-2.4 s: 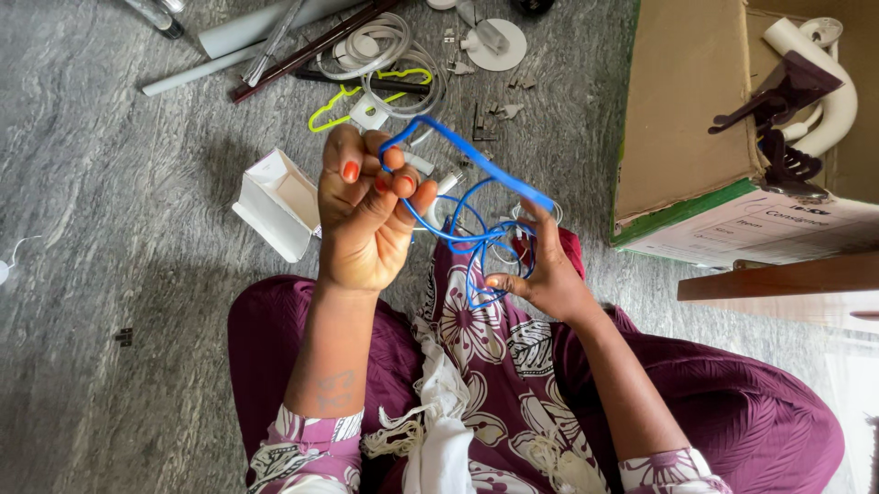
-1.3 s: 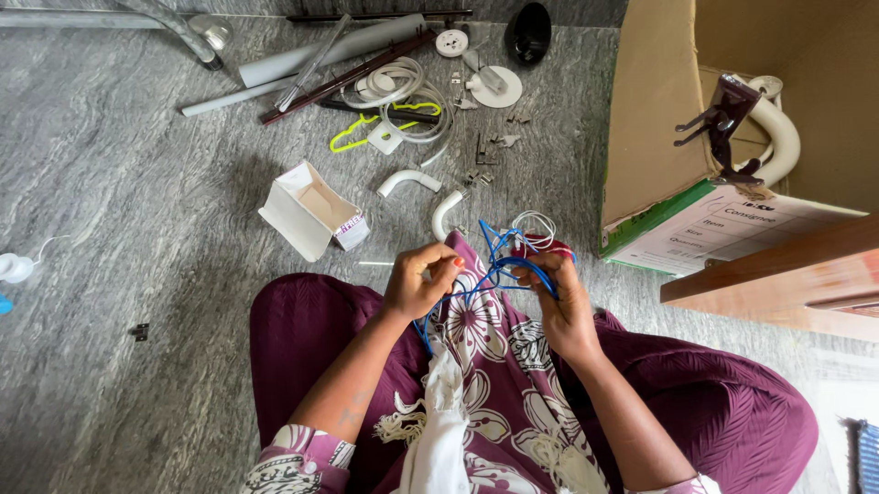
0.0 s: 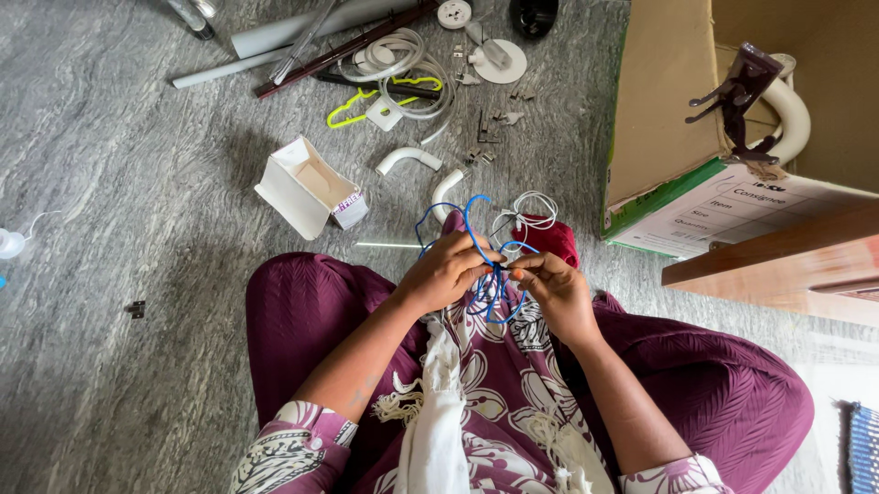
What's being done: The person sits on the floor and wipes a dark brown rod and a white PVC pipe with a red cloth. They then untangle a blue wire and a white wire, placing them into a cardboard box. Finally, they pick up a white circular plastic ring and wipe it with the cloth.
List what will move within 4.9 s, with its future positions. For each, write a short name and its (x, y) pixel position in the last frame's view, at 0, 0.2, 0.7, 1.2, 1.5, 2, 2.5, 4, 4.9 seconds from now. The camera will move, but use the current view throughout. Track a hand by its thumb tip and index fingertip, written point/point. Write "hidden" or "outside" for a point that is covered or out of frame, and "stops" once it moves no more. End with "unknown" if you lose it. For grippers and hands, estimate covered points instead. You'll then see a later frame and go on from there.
blue wire: (488, 261) (492, 263) (490, 257) (485, 262) (485, 263) (487, 269) (483, 271) (490, 279) (489, 282)
left hand: (489, 272)/(497, 259) (492, 269)/(493, 255) (497, 271)/(490, 257) (496, 275)/(496, 260) (498, 280)/(493, 265) (499, 280)/(497, 265) (499, 279)/(495, 266) (499, 279)/(493, 270) (491, 279)/(488, 277)
right hand: (518, 274)/(516, 268) (524, 270)/(523, 264) (527, 269)/(529, 262) (526, 270)/(527, 264) (522, 270)/(525, 266) (517, 273)/(524, 271) (516, 276)/(521, 268) (510, 276)/(514, 265) (499, 291)/(504, 274)

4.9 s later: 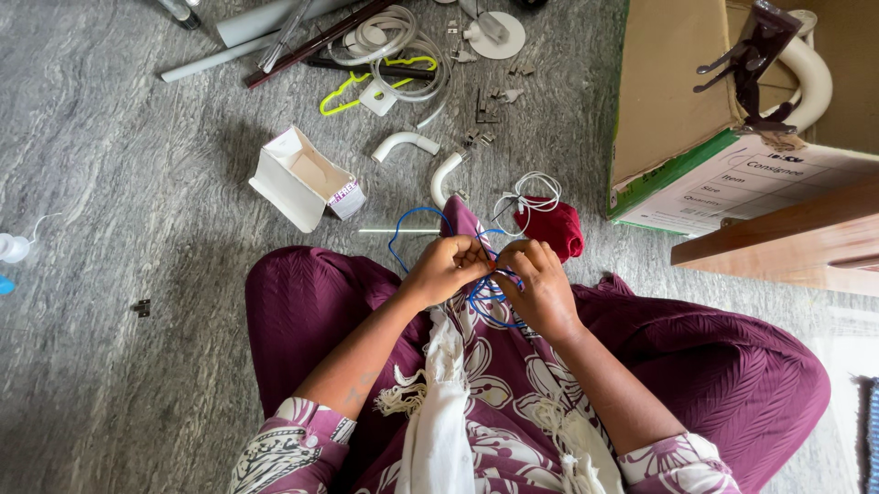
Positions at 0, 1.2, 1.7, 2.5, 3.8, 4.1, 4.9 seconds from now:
left hand: (490, 268)/(487, 265) (491, 262)/(493, 252) (483, 262)/(490, 254) (492, 262)/(494, 242) (491, 268)/(496, 250) (492, 271)/(495, 252) (490, 277)/(491, 260)
right hand: (497, 280)/(502, 262) (501, 273)/(506, 258) (496, 273)/(502, 260) (519, 267)/(525, 256) (502, 273)/(508, 258) (504, 273)/(508, 260) (500, 285)/(502, 261)

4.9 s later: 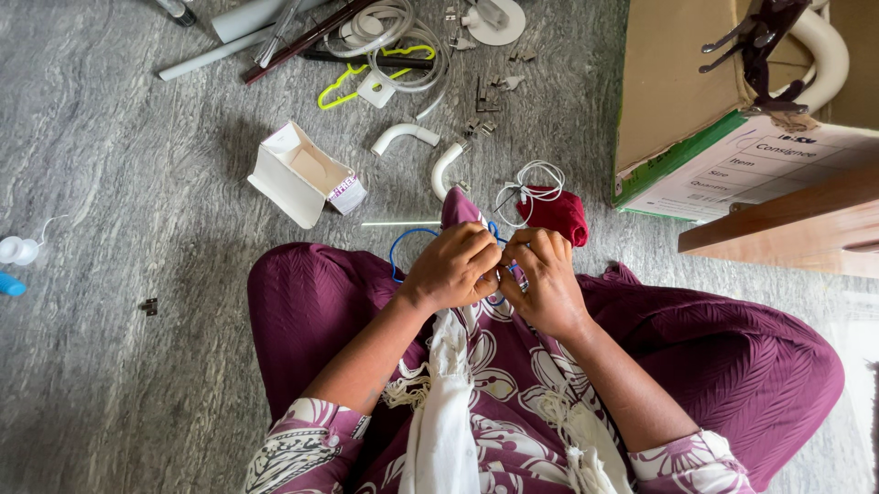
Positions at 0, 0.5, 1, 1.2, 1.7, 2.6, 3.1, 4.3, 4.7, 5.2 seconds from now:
blue wire: (492, 251) (492, 251) (490, 243) (491, 242) (496, 244) (490, 231) (479, 220) (448, 205) (456, 220) (438, 204)
left hand: (495, 271)/(496, 253) (493, 267)/(490, 251) (493, 271)/(483, 254) (495, 269)/(480, 250) (495, 268)/(487, 251) (455, 213)/(465, 206) (429, 201)/(441, 196) (417, 193)/(412, 176) (428, 198)/(437, 204) (387, 188)/(412, 193)
right hand: (505, 279)/(507, 254) (504, 277)/(508, 258) (501, 284)/(499, 258) (500, 287)/(498, 256) (500, 287)/(501, 253) (534, 238)/(532, 222) (546, 237)/(511, 236) (561, 231)/(554, 228) (597, 217)/(588, 214) (515, 271)/(503, 260)

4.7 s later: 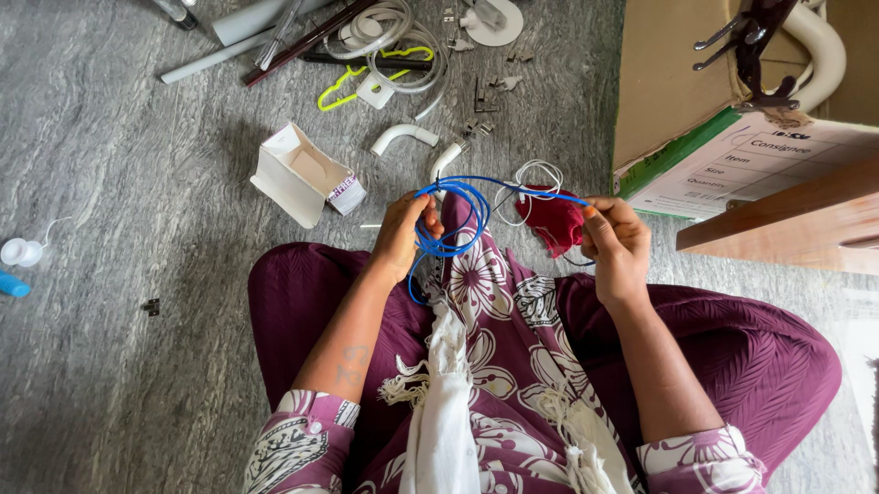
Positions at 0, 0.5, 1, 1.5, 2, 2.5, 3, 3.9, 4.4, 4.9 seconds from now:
blue wire: (452, 218) (434, 203) (427, 210) (460, 239) (479, 249) (481, 248) (457, 226) (467, 232) (476, 227) (482, 223)
left hand: (424, 197)/(433, 203) (383, 187)/(408, 191) (408, 196)/(418, 163) (431, 210)/(469, 216) (436, 214)/(464, 239) (447, 218)/(498, 220) (401, 191)/(437, 178) (412, 195)/(448, 189) (419, 198)/(460, 201) (432, 200)/(453, 216)
right hand: (589, 213)/(580, 210) (510, 268)/(499, 258) (481, 310)/(468, 290) (510, 249)/(525, 208) (501, 246)/(493, 238) (506, 243)/(491, 243) (484, 280)/(472, 268) (537, 240)/(469, 243) (547, 218)/(552, 214) (586, 209)/(584, 201)

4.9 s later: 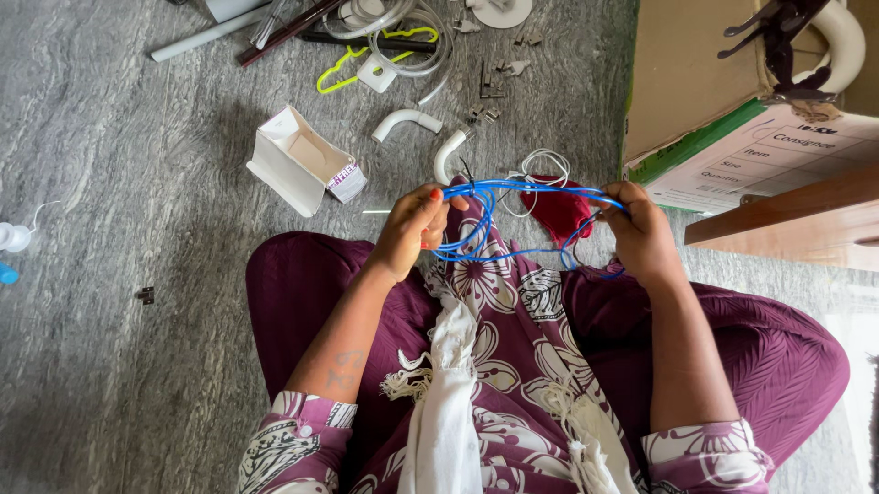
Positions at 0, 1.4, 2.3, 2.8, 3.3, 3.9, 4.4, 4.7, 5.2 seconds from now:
blue wire: (488, 217) (471, 228) (416, 205) (418, 223) (453, 234) (482, 248) (488, 261) (488, 258) (496, 263)
left hand: (435, 192)/(457, 209) (417, 187)/(440, 204) (371, 180)/(400, 158) (440, 201)/(418, 163) (482, 240)/(473, 202) (504, 279)/(498, 281) (462, 251)/(459, 292) (464, 254)/(459, 281) (501, 253)/(503, 225)
right hand: (598, 203)/(596, 195) (495, 261)/(500, 225) (504, 277)/(497, 250) (473, 307)/(478, 288) (523, 275)/(510, 259) (546, 249)/(563, 235) (495, 285)/(496, 245) (492, 268)/(492, 263) (506, 262)/(517, 253)

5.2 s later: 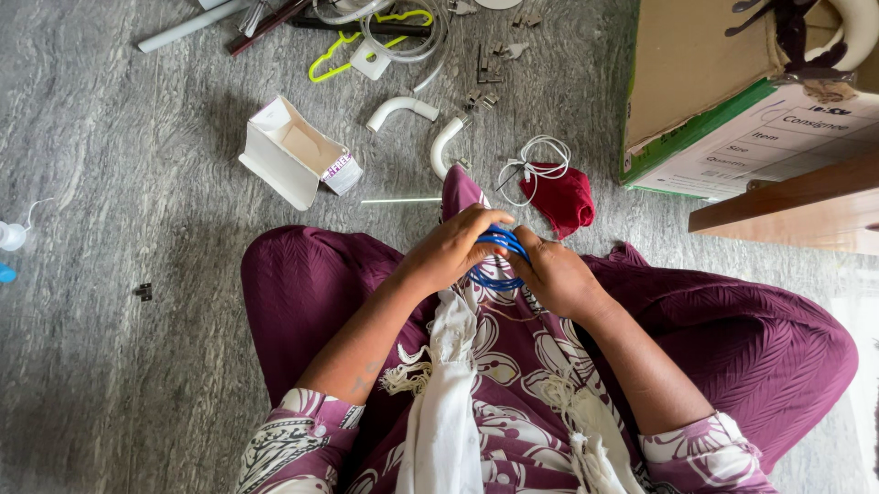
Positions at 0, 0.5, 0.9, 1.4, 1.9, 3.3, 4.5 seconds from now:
blue wire: (497, 257) (492, 238) (480, 228) (504, 240) (501, 246) (493, 246) (494, 247)
left hand: (503, 247)/(504, 218) (485, 210)/(478, 208) (456, 196)/(465, 205) (497, 246)/(487, 192) (485, 238)/(496, 221) (479, 207)/(489, 206) (474, 204)/(487, 206)
right hand: (508, 256)/(518, 246) (504, 251)/(516, 217) (504, 247)/(497, 231) (528, 233)/(535, 237) (518, 242)/(521, 233) (536, 230)/(494, 241) (519, 233)/(504, 246)

